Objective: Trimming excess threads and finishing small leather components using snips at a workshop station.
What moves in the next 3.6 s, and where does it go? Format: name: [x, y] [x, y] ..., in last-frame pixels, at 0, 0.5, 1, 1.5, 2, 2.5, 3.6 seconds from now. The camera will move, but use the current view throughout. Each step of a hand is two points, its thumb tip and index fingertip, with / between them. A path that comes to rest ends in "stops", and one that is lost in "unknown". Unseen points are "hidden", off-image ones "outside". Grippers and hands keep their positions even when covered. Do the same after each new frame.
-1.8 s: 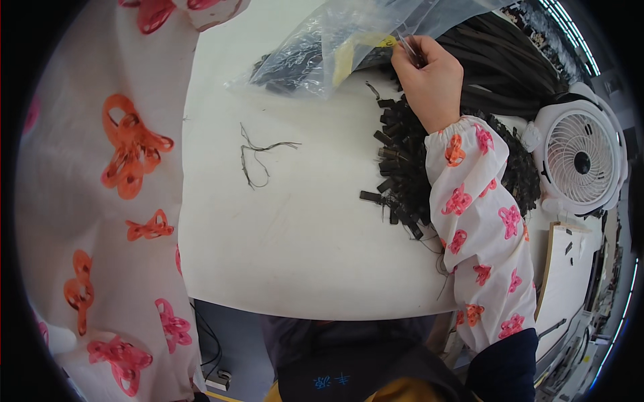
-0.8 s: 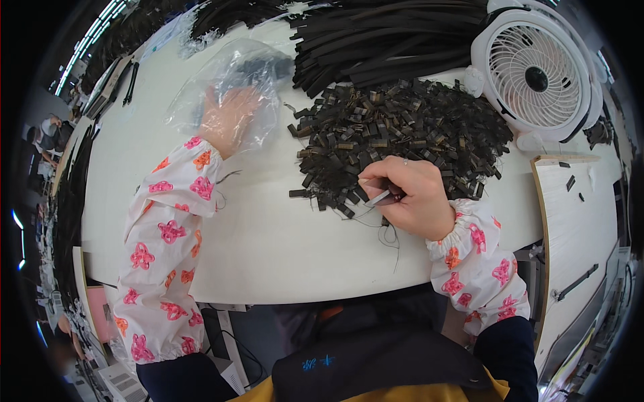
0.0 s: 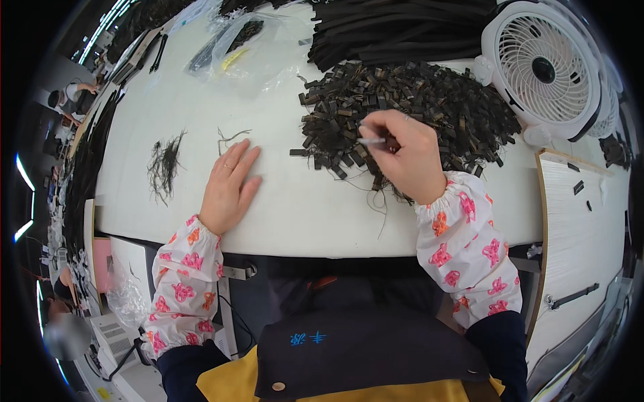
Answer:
metal thread snips: [380, 142] [420, 94] [384, 115] [385, 141] [362, 136] [370, 150] [358, 143]
loose black thread strand: [227, 140] [190, 130] stops
small black leather loop: [298, 153] [304, 151] [310, 155] [316, 160] [317, 150] [311, 139] [324, 143]
tangle of black threads and leather loops: hidden hidden hidden [345, 167] [348, 158] [351, 161] [327, 164]
left hand: [254, 178]/[255, 150] [290, 170]/[291, 150] [326, 132]/[334, 122] [314, 166]/[316, 156] [309, 156]/[308, 147] [309, 155]/[310, 151] [315, 149]/[316, 141]
right hand: [375, 141]/[372, 126] [403, 91]/[392, 91] [374, 115]/[376, 109] [367, 136]/[364, 123] [353, 142]/[344, 125] [361, 147]/[358, 139] [337, 151]/[335, 147]

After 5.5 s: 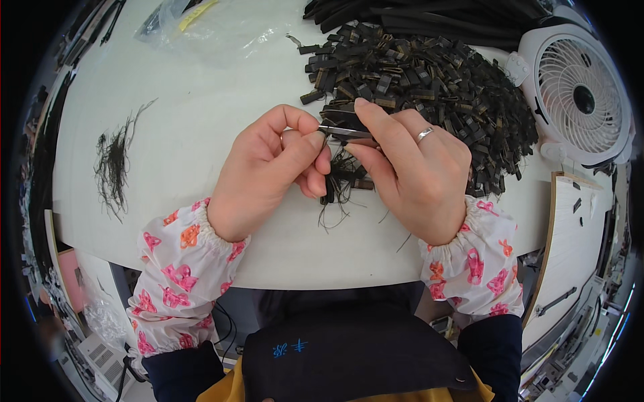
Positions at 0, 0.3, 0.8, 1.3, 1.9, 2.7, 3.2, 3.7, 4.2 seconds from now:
metal thread snips: [354, 133] [372, 141] [377, 145] [353, 133] [382, 141] [358, 178] [359, 172] [357, 187] [364, 126]
small black leather loop: [324, 130] [333, 141] [339, 151] [328, 132] [208, 11] [187, 30] stops
small black leather loop: hidden hidden hidden hidden hidden hidden [331, 154] [309, 117] [325, 121]
tangle of black threads and leather loops: [340, 181] [339, 183] [342, 183] [339, 176] [334, 179] [338, 192] [341, 192] [344, 191] [343, 168]
left hand: [315, 129]/[316, 134] [319, 137]/[320, 140] [333, 162]/[340, 162] [320, 137]/[321, 145] [222, 35]/[222, 25] [327, 194]/[329, 175] [312, 160]/[310, 151] [298, 124]/[303, 117] [316, 121]/[313, 125]
right hand: [364, 145]/[363, 105] [367, 148]/[361, 110] [355, 155]/[359, 126] [358, 148]/[362, 110] [360, 146]/[372, 117] [348, 190]/[333, 163] [355, 174]/[343, 144] [362, 175]/[344, 159] [365, 140]/[371, 101]

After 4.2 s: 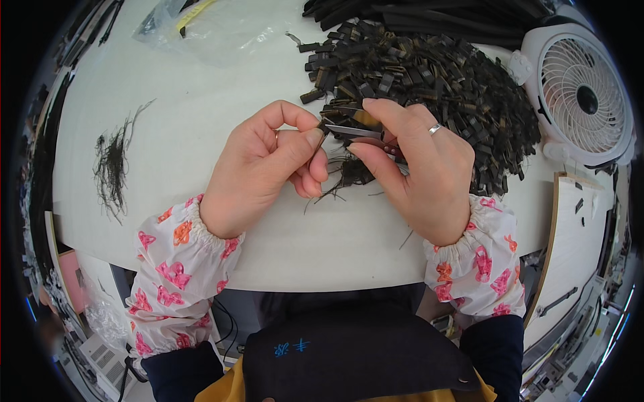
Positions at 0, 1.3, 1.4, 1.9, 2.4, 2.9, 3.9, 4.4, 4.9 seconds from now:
metal thread snips: [364, 132] [387, 164] [388, 139] [356, 136] [387, 142] [379, 159] [376, 167] [377, 170] [391, 143]
small black leather loop: [324, 128] [347, 162] [335, 143] [329, 134] [218, 10] [196, 11] stops
small black leather loop: hidden hidden hidden hidden hidden [332, 178] [328, 162] [295, 112] [320, 122]
tangle of black threads and leather loops: [351, 173] [351, 173] [351, 173] [351, 173] [351, 173] [343, 173] [350, 158] [347, 155] [342, 175]
left hand: [314, 127]/[312, 131] [332, 165]/[343, 162] [321, 150]/[332, 150] [319, 139]/[326, 140] [217, 43]/[222, 29] [321, 188]/[333, 172] [312, 166]/[305, 162] [286, 126]/[288, 114] [313, 124]/[313, 123]
right hand: [365, 146]/[371, 106] [362, 162]/[355, 141] [358, 157]/[369, 120] [359, 145]/[363, 111] [357, 147]/[378, 114] [361, 158]/[351, 134] [357, 172]/[356, 143] [358, 169]/[352, 156] [351, 169]/[365, 118]

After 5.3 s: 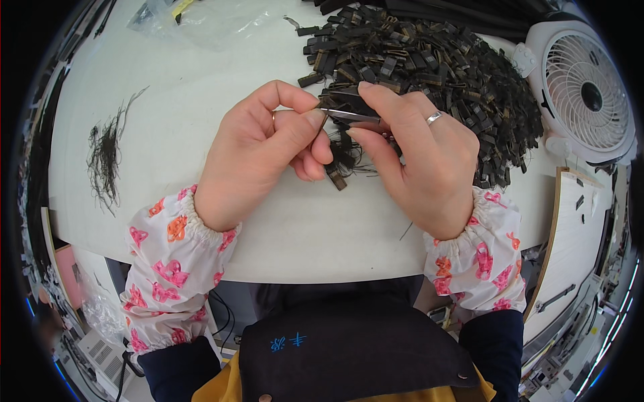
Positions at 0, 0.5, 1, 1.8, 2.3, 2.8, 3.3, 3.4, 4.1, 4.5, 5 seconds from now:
metal thread snips: [357, 115] [354, 124] [373, 174] [354, 128] [362, 149] [392, 147] [367, 154] [371, 140] [368, 151] [392, 140] [379, 160]
small black leather loop: [324, 108] [324, 122] [341, 156] [334, 126] [222, 2] outside stops
small black leather loop: hidden hidden hidden hidden hidden hidden hidden hidden [326, 148] [306, 127] [289, 93]
tangle of black threads and leather loops: [343, 159] [343, 159] [343, 159] [343, 159] [343, 159] [328, 159] [328, 149] [335, 145] [364, 179] [355, 135] [358, 155]
left hand: [314, 109]/[314, 111] [322, 119]/[320, 120] [330, 154]/[341, 156] [320, 133]/[328, 133] [221, 38]/[234, 31] [298, 170]/[306, 159] [287, 123]/[286, 112] [293, 138]/[291, 124] [310, 155]/[317, 124] [291, 134]/[292, 129] [278, 108]/[279, 103]
right hand: [364, 134]/[366, 92] [365, 145]/[363, 105] [369, 163]/[348, 140] [361, 144]/[361, 101] [351, 159]/[354, 121] [384, 149]/[375, 120] [351, 158]/[350, 148] [351, 146]/[355, 145] [348, 170]/[343, 150] [370, 146]/[367, 131] [372, 149]/[365, 137]

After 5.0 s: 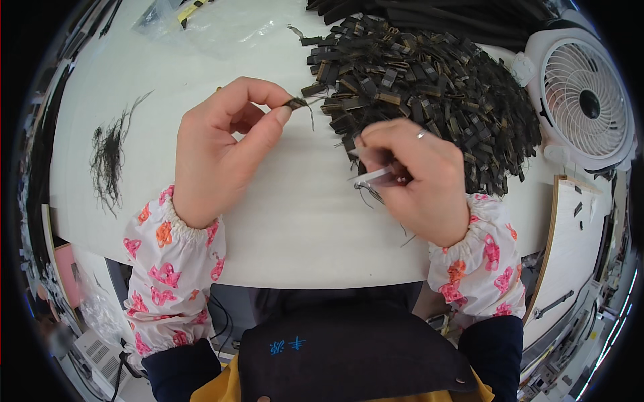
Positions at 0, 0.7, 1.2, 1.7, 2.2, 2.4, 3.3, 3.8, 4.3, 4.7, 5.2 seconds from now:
metal thread snips: [380, 171] [372, 174] [373, 168] [344, 186] [354, 125] [352, 127] [382, 145] [362, 180] [377, 177] [394, 137] [355, 127]
small black leather loop: [295, 104] [325, 131] [311, 122] [323, 118] [324, 120] [330, 125] [343, 157] [343, 161] [343, 165] [334, 134] [329, 127]
left hand: [283, 118]/[284, 113] [305, 141]/[309, 133] [298, 130]/[302, 125] [308, 115]/[315, 117] [316, 119]/[317, 117] [321, 126]/[323, 127] [331, 153]/[342, 153] [316, 124]/[326, 124] [329, 161]/[334, 154] [326, 150]/[325, 149] [321, 131]/[318, 140]
right hand: [373, 159]/[367, 149] [365, 168]/[364, 155] [355, 165]/[344, 148] [340, 180]/[346, 154] [364, 137]/[360, 95] [364, 140]/[363, 102] [364, 147]/[367, 127] [345, 180]/[343, 146] [356, 182]/[349, 152] [351, 164]/[370, 104] [364, 138]/[363, 102]

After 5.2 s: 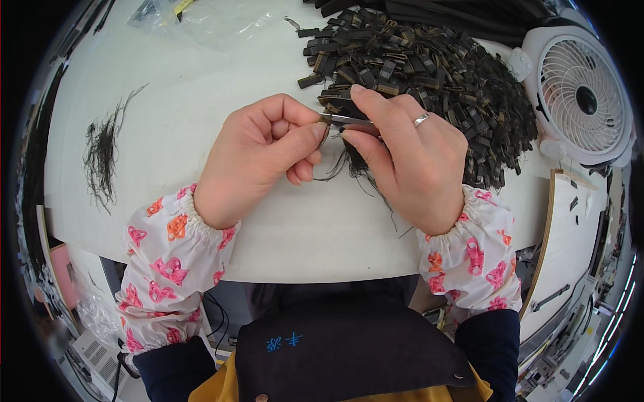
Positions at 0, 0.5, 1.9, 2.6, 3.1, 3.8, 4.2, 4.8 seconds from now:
metal thread snips: [352, 120] [374, 149] [365, 136] [357, 156] [378, 134] [364, 156] [364, 150] [407, 141]
small black leather loop: [325, 120] [336, 145] outside stops
tangle of black threads and leather loops: [355, 159] [355, 159] [350, 153] [322, 152] [342, 150] [338, 161] [332, 151] [374, 165]
left hand: [318, 124]/[314, 132] [322, 149]/[319, 150] [177, 146]/[181, 138] [286, 162]/[296, 157] [295, 155]/[310, 145] [320, 141]/[328, 124] [312, 145]/[318, 132] [346, 166]/[348, 132]
right hand: [361, 131]/[361, 93] [349, 150]/[358, 127] [375, 143]/[363, 126] [371, 152]/[360, 142] [379, 138]/[368, 126] [343, 158]/[335, 120] [353, 155]/[352, 142] [366, 150]/[362, 126]

